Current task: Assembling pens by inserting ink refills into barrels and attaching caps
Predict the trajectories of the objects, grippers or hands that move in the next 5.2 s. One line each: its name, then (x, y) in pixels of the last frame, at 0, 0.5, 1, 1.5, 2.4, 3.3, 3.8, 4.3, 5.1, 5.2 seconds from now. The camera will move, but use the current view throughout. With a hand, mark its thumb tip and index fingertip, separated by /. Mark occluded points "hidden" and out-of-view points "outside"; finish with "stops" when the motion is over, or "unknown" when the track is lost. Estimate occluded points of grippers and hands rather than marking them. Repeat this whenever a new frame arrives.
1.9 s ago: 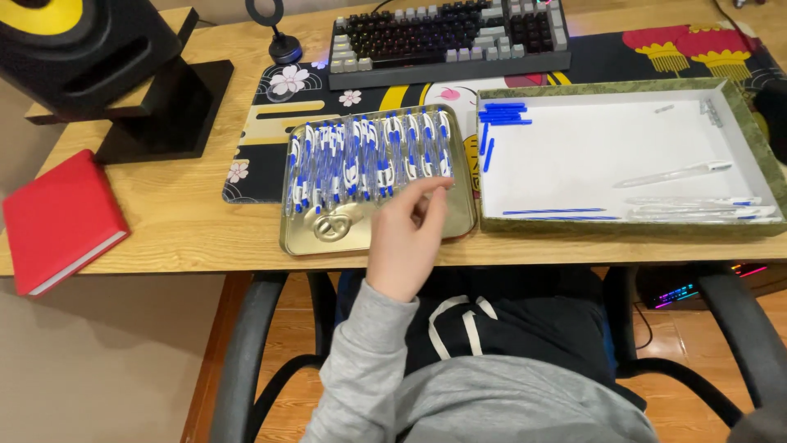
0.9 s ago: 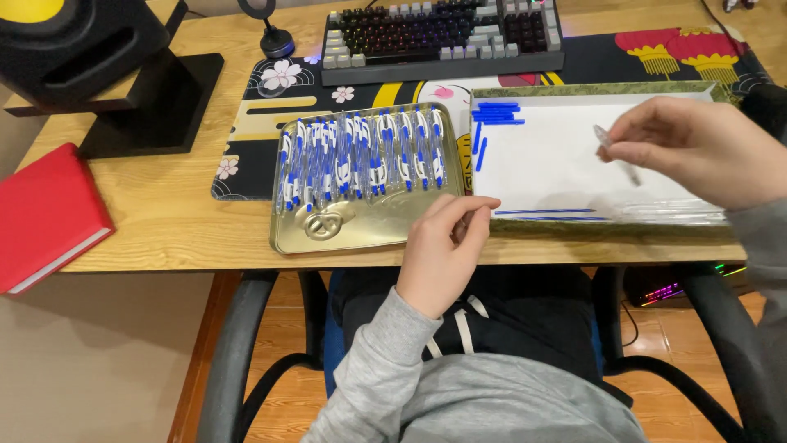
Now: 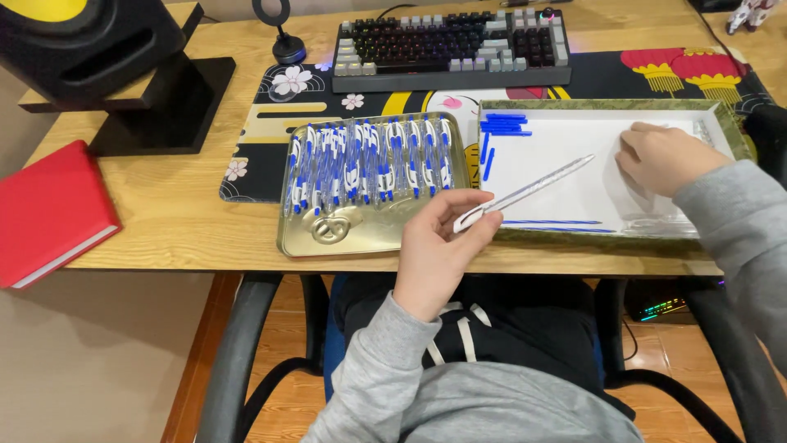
clear pen barrel with white clip: (523, 193) (517, 220) (485, 252) (489, 221) (493, 236) (493, 234) (487, 228) (492, 231) (481, 223) (482, 223)
small metal spring: hidden hidden hidden hidden (528, 211) (515, 220) (512, 211) hidden hidden hidden
left hand: (496, 218)/(489, 201) (485, 206)/(486, 204) (502, 220)/(496, 226) (503, 222)/(495, 227) (510, 241)/(515, 220) (512, 237)/(512, 215) (505, 231)/(510, 211) (512, 236)/(505, 221) (492, 227)/(489, 211) (493, 227)/(490, 211)
right hand: (623, 151)/(639, 167) (622, 147)/(637, 157) (649, 138)/(648, 144) (645, 137)/(639, 140) (538, 209)/(528, 204) (521, 212)/(513, 212) (522, 210)/(516, 208) (519, 220)/(516, 218) stops

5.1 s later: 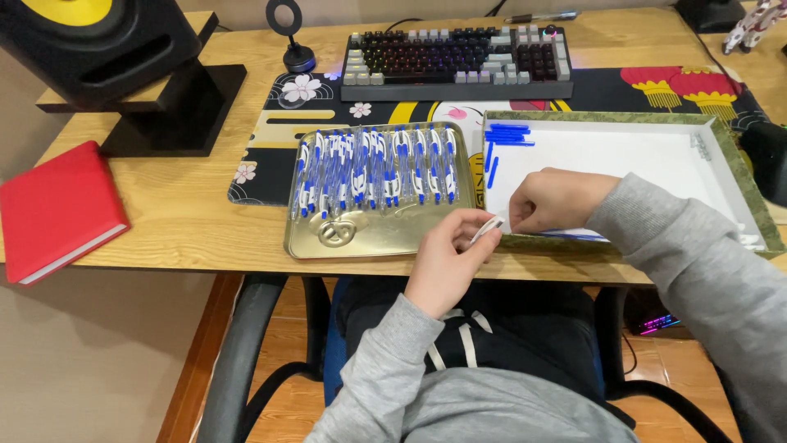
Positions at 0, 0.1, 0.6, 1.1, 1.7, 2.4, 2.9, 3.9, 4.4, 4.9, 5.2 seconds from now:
clear pen barrel with white clip: (484, 230) (486, 230) (486, 231) (485, 228) (459, 203) (475, 231) (475, 233) (472, 224) (463, 224) (473, 223) (472, 228)
thin blue ink refill: hidden hidden hidden (545, 232) (562, 141) (545, 184) (556, 176) hidden hidden hidden hidden
blue pen cap: (492, 172) (492, 172) (492, 172) (492, 172) (492, 172) (492, 172) (492, 172) (492, 172) (498, 176) (515, 185) (512, 180)
left hand: (496, 234)/(492, 220) (497, 235)/(494, 219) (498, 235)/(495, 219) (499, 231)/(496, 218) (472, 203)/(481, 187) (500, 217)/(507, 218) (500, 223)/(506, 219) (496, 215)/(492, 208) (491, 213)/(489, 205) (491, 216)/(484, 212) (496, 218)/(490, 212)
right hand: (513, 229)/(522, 229) (517, 230)/(522, 229) (538, 233)/(541, 226) (533, 223)/(537, 228) (558, 112)/(559, 91) (567, 157)/(577, 146) (581, 150)/(588, 137) (514, 153)/(504, 142) (502, 184)/(494, 163) (528, 188)/(529, 183) (530, 184)/(516, 173)

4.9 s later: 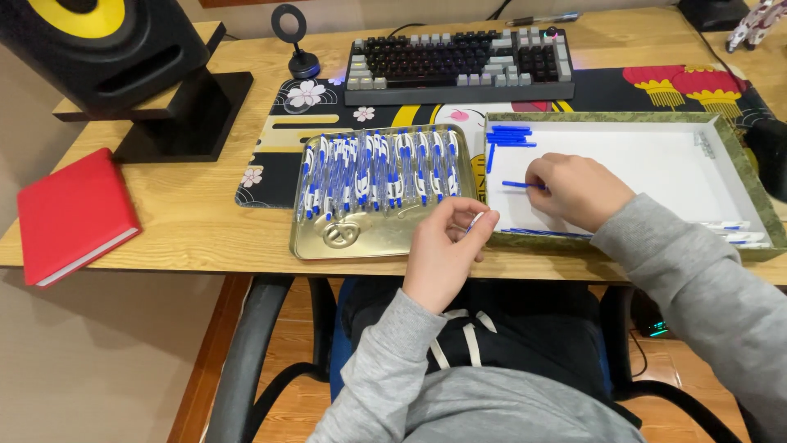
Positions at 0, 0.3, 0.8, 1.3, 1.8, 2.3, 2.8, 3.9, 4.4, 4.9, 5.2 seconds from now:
clear pen barrel with white clip: (475, 223) (474, 228) (475, 224) (477, 226) (475, 226) (477, 226) (489, 229) (387, 203) (376, 171) hidden hidden
blue pen cap: (518, 185) (514, 180) (512, 173) (507, 182) (506, 188) (507, 201) (511, 216) (380, 146) hidden hidden hidden
left hand: (493, 216)/(486, 212) (498, 218)/(491, 212) (493, 214)/(490, 207) (499, 216)/(497, 208) (499, 215)/(495, 208) (498, 214)/(496, 208) (514, 223)/(510, 218) (390, 159)/(390, 145) (377, 161)/(371, 153) (402, 192)/(393, 179) (400, 199)/(392, 187)
right hand: (530, 188)/(532, 183) (532, 183)/(518, 173) (508, 189)/(500, 172) (510, 193)/(502, 144) (509, 187)/(502, 164) (515, 196)/(507, 189) (523, 203)/(517, 218) (587, 207)/(559, 209) (568, 214)/(545, 215) (592, 205)/(569, 204) (626, 209)/(620, 201)

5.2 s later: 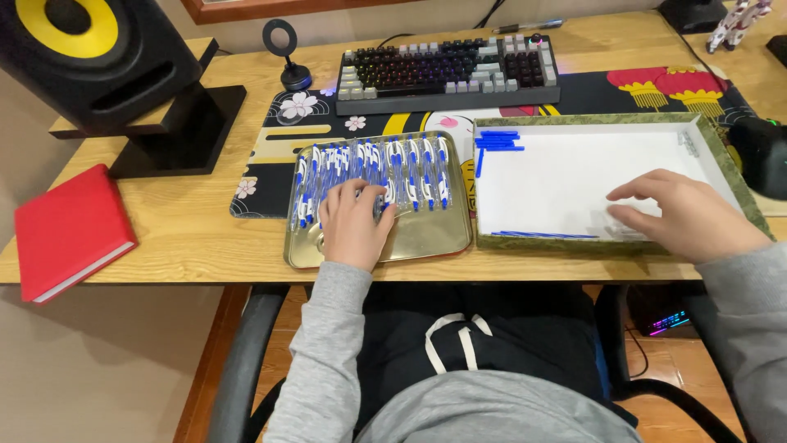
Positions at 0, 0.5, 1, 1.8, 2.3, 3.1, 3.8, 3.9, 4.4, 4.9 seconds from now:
clear pen barrel with white clip: hidden hidden hidden hidden (668, 217) (566, 188) (471, 169) (469, 169) (477, 192) (477, 229)
left hand: (392, 206)/(384, 194) (391, 208)/(384, 193) (457, 214)/(465, 202) unknown
right hand: (613, 209)/(608, 201) (626, 232)/(626, 228) (634, 223)/(632, 226) (635, 215)/(630, 214) (630, 209)/(628, 207) (587, 158)/(575, 149) (645, 169)/(666, 173) (645, 169)/(668, 173) (667, 158)/(685, 172) (677, 170)/(673, 171)

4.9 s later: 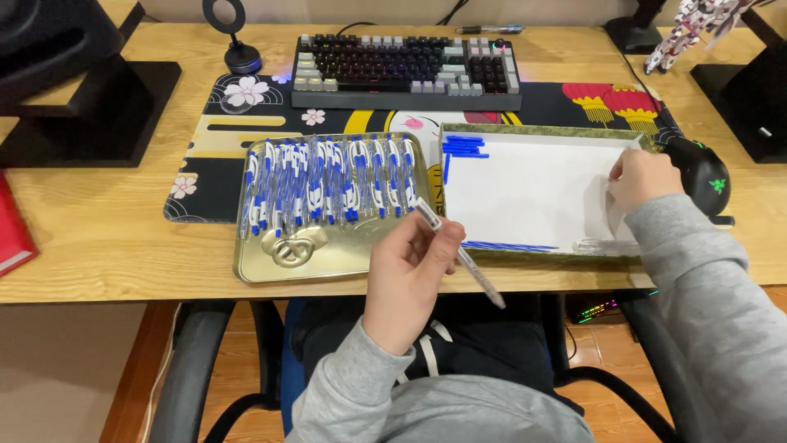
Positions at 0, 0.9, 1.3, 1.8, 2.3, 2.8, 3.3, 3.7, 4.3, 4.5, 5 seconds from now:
clear pen barrel with white clip: (460, 253) (462, 266) (464, 257) (461, 255) (458, 247) (429, 230) (354, 183) (397, 212) (420, 232) (429, 236) (440, 247)
small metal spring: hidden (531, 200) (490, 236) (488, 246) (485, 198) (483, 164) (483, 164) (486, 161) (487, 205) (458, 225) (467, 234)
left hand: (456, 226)/(454, 241) (493, 254)/(491, 252) (489, 249)/(490, 246) (484, 252)/(488, 239) (472, 240)/(484, 228) (433, 220)/(451, 212) (356, 181)/(375, 173) (403, 210)/(411, 201) (439, 228)/(443, 212) (441, 227)/(450, 222) (460, 238)/(462, 225)
right hand: (621, 185)/(616, 186) (544, 200)/(536, 196) (506, 242)/(494, 238) (501, 253)/(489, 246) (523, 208)/(502, 196) (566, 182)/(561, 186) (496, 179)/(494, 171) (488, 169)/(494, 165) (485, 197)/(495, 193) (470, 229)/(469, 220) (481, 235)/(478, 227)

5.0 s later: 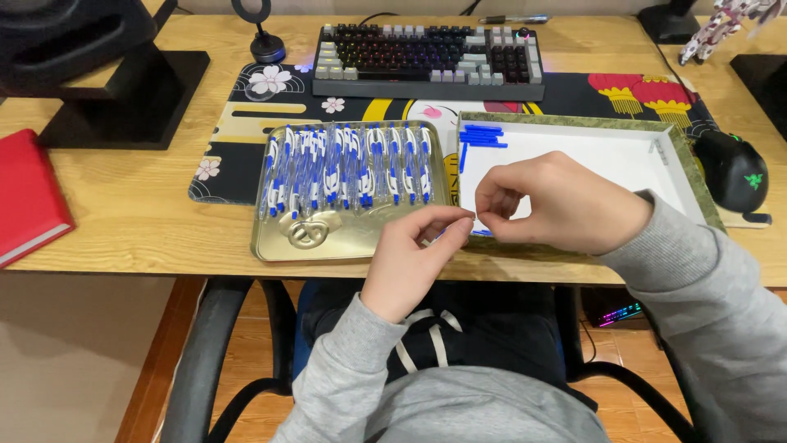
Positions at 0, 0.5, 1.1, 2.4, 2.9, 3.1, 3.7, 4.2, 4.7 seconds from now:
clear pen barrel with white clip: (448, 231) (459, 240) (463, 243) (444, 236) (440, 233) (431, 230) (460, 247) (454, 239) (455, 248)
thin blue ink refill: hidden hidden hidden (520, 187) (510, 201) (504, 231) (528, 236) (525, 204) (535, 186)
left hand: (469, 223)/(471, 211) (481, 237)/(481, 219) (483, 240)/(486, 226) (465, 228)/(478, 219) (464, 223)/(475, 215) (463, 222)/(467, 215) (491, 253)/(493, 234) (474, 228)/(481, 223) (484, 238)/(490, 235)
right hand: (490, 220)/(487, 213) (492, 224)/(487, 216) (497, 229)/(490, 224) (533, 198)/(509, 166) (518, 217)/(483, 183) (516, 242)/(480, 226) (515, 257)/(495, 248) (534, 195)/(544, 175) (545, 172)/(564, 154)

